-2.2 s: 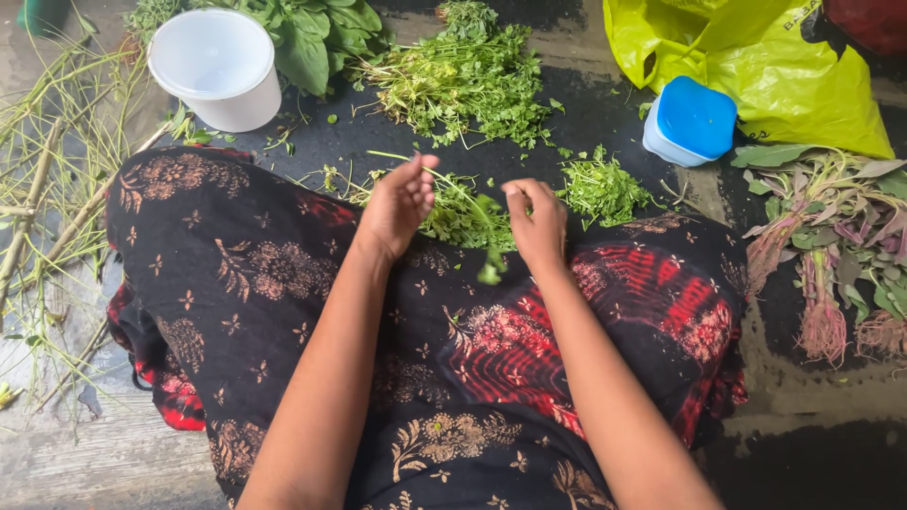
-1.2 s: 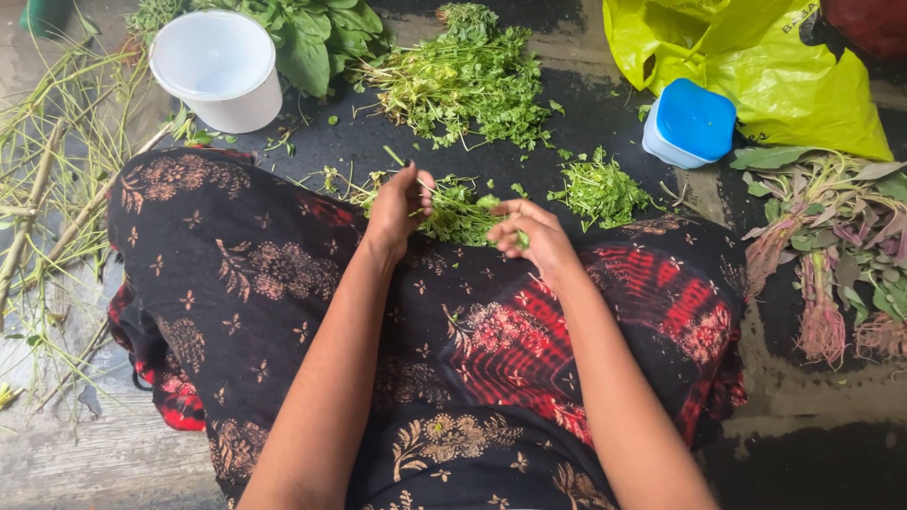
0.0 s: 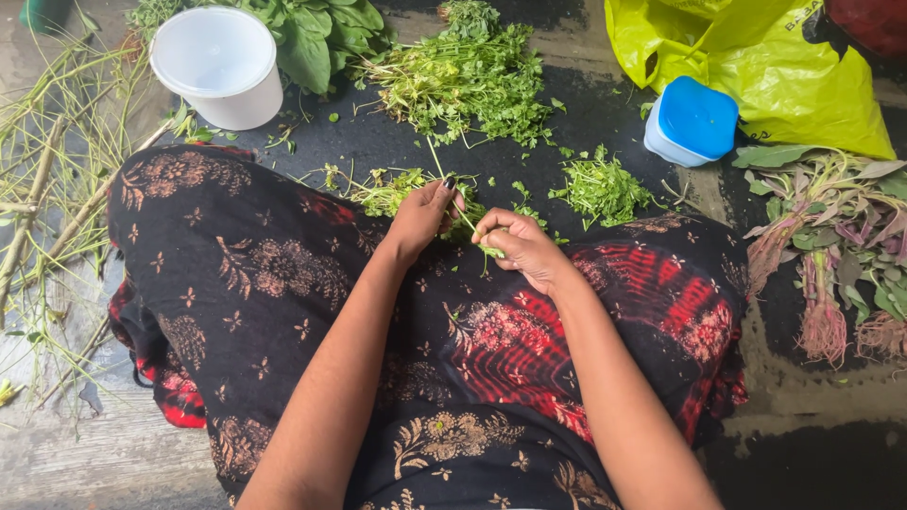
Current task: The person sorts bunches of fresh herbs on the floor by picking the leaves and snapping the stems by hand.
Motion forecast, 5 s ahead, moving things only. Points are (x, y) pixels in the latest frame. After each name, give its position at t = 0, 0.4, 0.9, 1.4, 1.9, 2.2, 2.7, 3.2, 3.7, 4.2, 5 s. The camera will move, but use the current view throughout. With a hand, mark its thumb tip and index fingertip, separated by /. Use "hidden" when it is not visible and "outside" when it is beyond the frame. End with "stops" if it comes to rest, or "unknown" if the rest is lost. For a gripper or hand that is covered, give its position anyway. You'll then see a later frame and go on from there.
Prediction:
long-stemmed coriander sprig: (461, 213) (460, 214) (472, 211) (474, 215) (470, 217) (471, 215) (481, 223) (493, 233) (481, 223) (495, 229) (483, 225)
left hand: (448, 184)/(460, 207) (436, 174)/(450, 197) (456, 191)/(475, 201) (462, 193)/(478, 203) (464, 194)/(478, 200) (461, 198)/(464, 204) (472, 207)/(475, 218) (472, 208)/(475, 214) (459, 199)/(467, 201) (477, 228)/(485, 222) (468, 222)/(470, 215)
right hand: (485, 241)/(479, 240) (506, 224)/(495, 219) (506, 208)/(510, 208) (516, 220)/(511, 216) (475, 231)/(463, 233) (487, 226)/(468, 231) (496, 237)/(478, 237) (494, 216)/(476, 218) (487, 234)/(474, 230) (508, 220)/(494, 221) (489, 234)/(481, 237)

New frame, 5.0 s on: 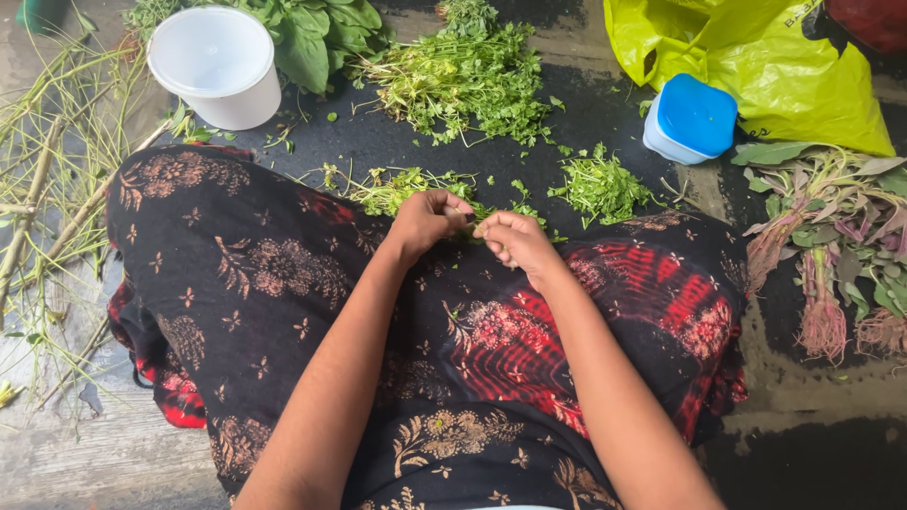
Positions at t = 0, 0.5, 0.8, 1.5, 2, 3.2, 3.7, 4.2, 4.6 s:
long-stemmed coriander sprig: (482, 224) (488, 230) (494, 243) (599, 196) hidden hidden hidden hidden hidden
thin coriander sprig: hidden hidden hidden hidden hidden (473, 209) (465, 187) (531, 187) (482, 202)
left hand: (467, 221)/(468, 214) (474, 221)/(474, 224) (469, 221)/(462, 231) (443, 179)/(451, 210) (392, 169)/(409, 180) (450, 189)/(462, 192) (458, 196)/(464, 194) (448, 191)/(453, 196) (448, 182)/(454, 183)
right hand: (487, 233)/(480, 236) (498, 230)/(487, 233) (485, 227)/(476, 234) (587, 189)/(574, 190) (619, 157)/(611, 137) (481, 207)/(486, 204) (490, 206)/(486, 209) (531, 193)/(527, 196) (509, 194)/(499, 190)

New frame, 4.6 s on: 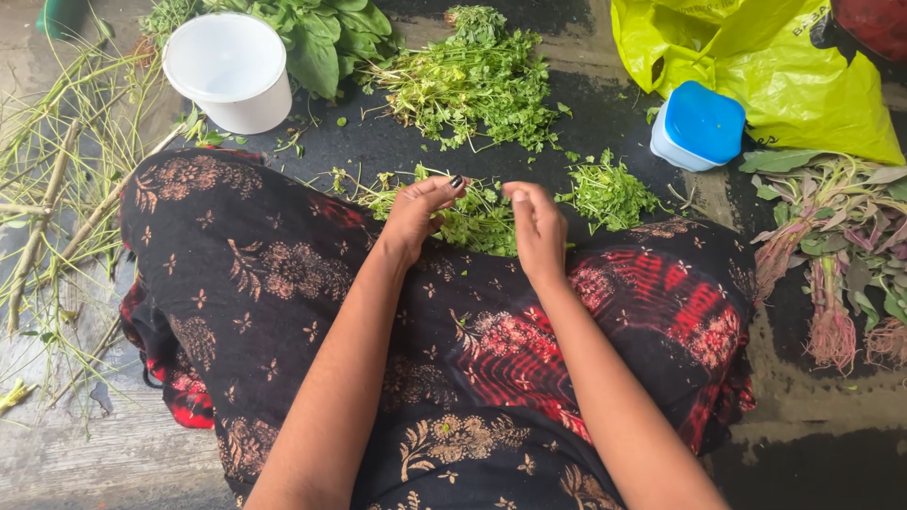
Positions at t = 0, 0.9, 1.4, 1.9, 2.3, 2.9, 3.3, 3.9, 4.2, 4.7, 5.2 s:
thin coriander sprig: (489, 205) (483, 215) (476, 224) (485, 228) (477, 225) (493, 237) (486, 225) (486, 229) (480, 224) (492, 232) (502, 241)
left hand: (456, 185)/(461, 186) (447, 187)/(458, 180) (465, 202)/(473, 202) (467, 204)/(467, 208) (471, 208)/(465, 213) (478, 216)/(479, 218) (478, 218)/(481, 218) (479, 220)/(484, 216) (470, 217)/(474, 216) (470, 209)/(475, 215) (481, 219)/(491, 211)
right hand: (516, 198)/(506, 193) (507, 217)/(492, 214) (481, 228)/(460, 230) (495, 214)/(468, 230) (486, 237)/(475, 241) (496, 219)/(478, 218) (491, 234)/(481, 237) (485, 232)/(474, 238) (481, 230)/(471, 238) (494, 215)/(482, 224) (496, 221)/(486, 226)

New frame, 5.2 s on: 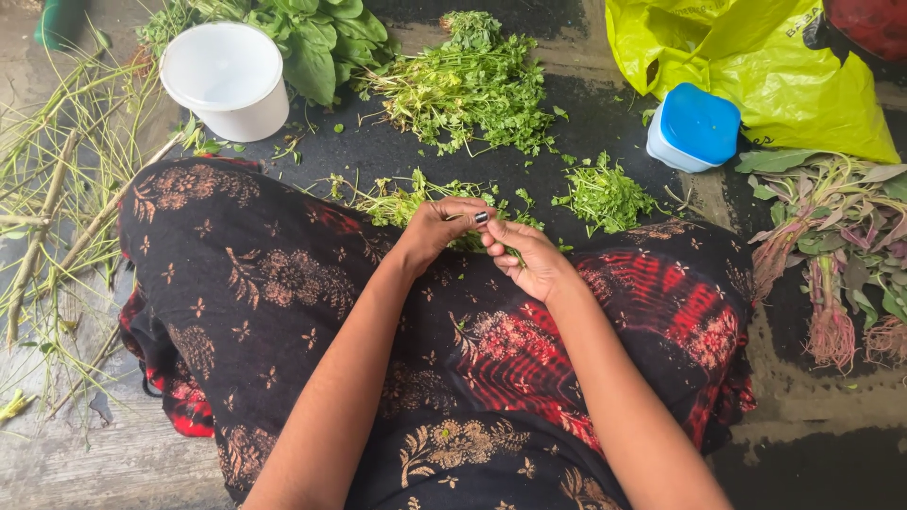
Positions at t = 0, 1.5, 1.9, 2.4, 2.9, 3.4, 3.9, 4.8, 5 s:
thin coriander sprig: (500, 242) (501, 244) (522, 244) hidden hidden hidden hidden hidden hidden
small coriander sprig: hidden hidden hidden hidden (495, 217) (499, 201) (469, 211) (478, 222) (477, 224)
left hand: (479, 220)/(488, 213) (492, 242)/(501, 226) (482, 217)/(484, 199) (397, 174)/(398, 174) (409, 178)/(411, 178) (456, 197)/(458, 200) (457, 194)/(465, 200) (470, 210)/(477, 216) (462, 205)/(467, 209)
right hand: (494, 222)/(484, 228) (506, 221)/(495, 228) (525, 216)/(526, 224) (640, 182)/(642, 166) (498, 217)/(508, 217) (503, 207)/(501, 206) (483, 229)/(468, 224) (486, 230)/(472, 232) (493, 232)/(476, 236)

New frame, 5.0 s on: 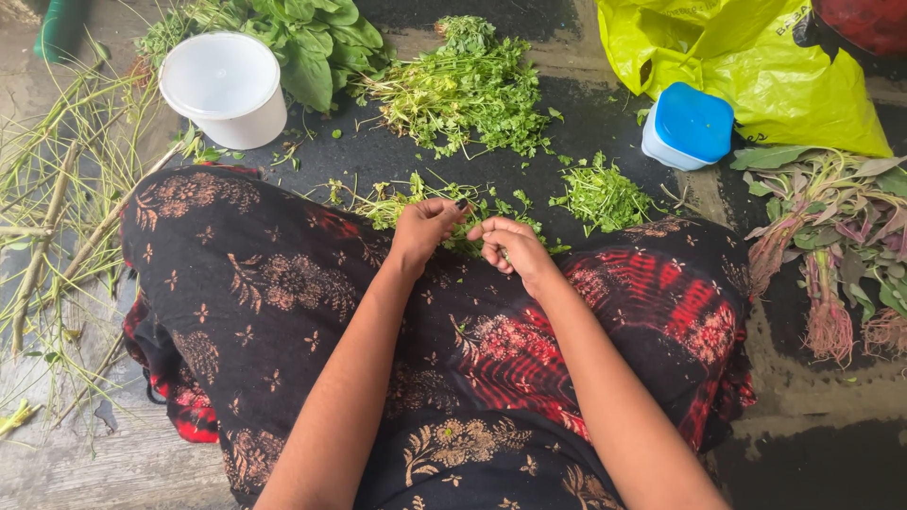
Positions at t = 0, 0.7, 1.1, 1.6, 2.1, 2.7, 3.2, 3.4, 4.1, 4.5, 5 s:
small coriander sprig: (475, 227) (476, 237) (496, 246) (484, 234) (502, 253) (598, 208) hidden hidden hidden hidden hidden
left hand: (460, 208)/(465, 212) (466, 211)/(468, 211) (474, 223)/(480, 220) (471, 225)/(470, 225) (479, 228)/(474, 225) (458, 202)/(455, 211) (450, 198)/(450, 207) (444, 195)/(449, 204) (442, 198)/(448, 206) (438, 195)/(449, 210) (453, 229)/(457, 215)
right hand: (491, 234)/(474, 239) (486, 241)/(468, 249) (489, 224)/(473, 220) (485, 236)/(479, 237) (494, 234)/(482, 230) (588, 199)/(579, 192) (609, 175)/(595, 171) (528, 195)/(520, 194) (496, 211)/(496, 206) (474, 219)/(475, 211) (478, 227)/(471, 213)

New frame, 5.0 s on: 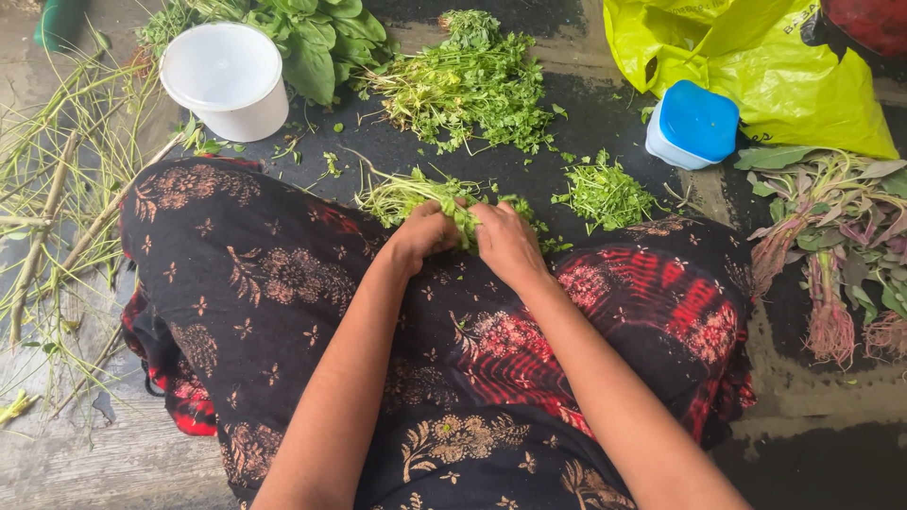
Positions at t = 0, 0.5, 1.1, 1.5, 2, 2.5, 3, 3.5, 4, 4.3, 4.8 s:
coriander stalk with root: (432, 195) (446, 193) (635, 108) (590, 113) (456, 192) (477, 204) (532, 201) (756, 170) (508, 202) (476, 214) (579, 175)
left hand: (454, 227)/(458, 213) (429, 213)/(437, 211) (421, 208)/(434, 211) (417, 186)/(425, 186) (447, 194)/(455, 197) (470, 218)/(471, 220) (453, 196)/(452, 201) (407, 199)/(410, 198) (415, 188)/(402, 194) (452, 191)/(467, 195) (442, 211)/(448, 222)
right hand: (479, 225)/(472, 211) (503, 209)/(498, 195) (673, 98)/(672, 89) (596, 108)/(585, 108) (482, 231)/(482, 217) (485, 214)/(480, 209) (536, 193)/(527, 196) (809, 113)/(792, 105) (505, 195)/(499, 178) (479, 214)/(479, 212) (588, 157)/(580, 160)

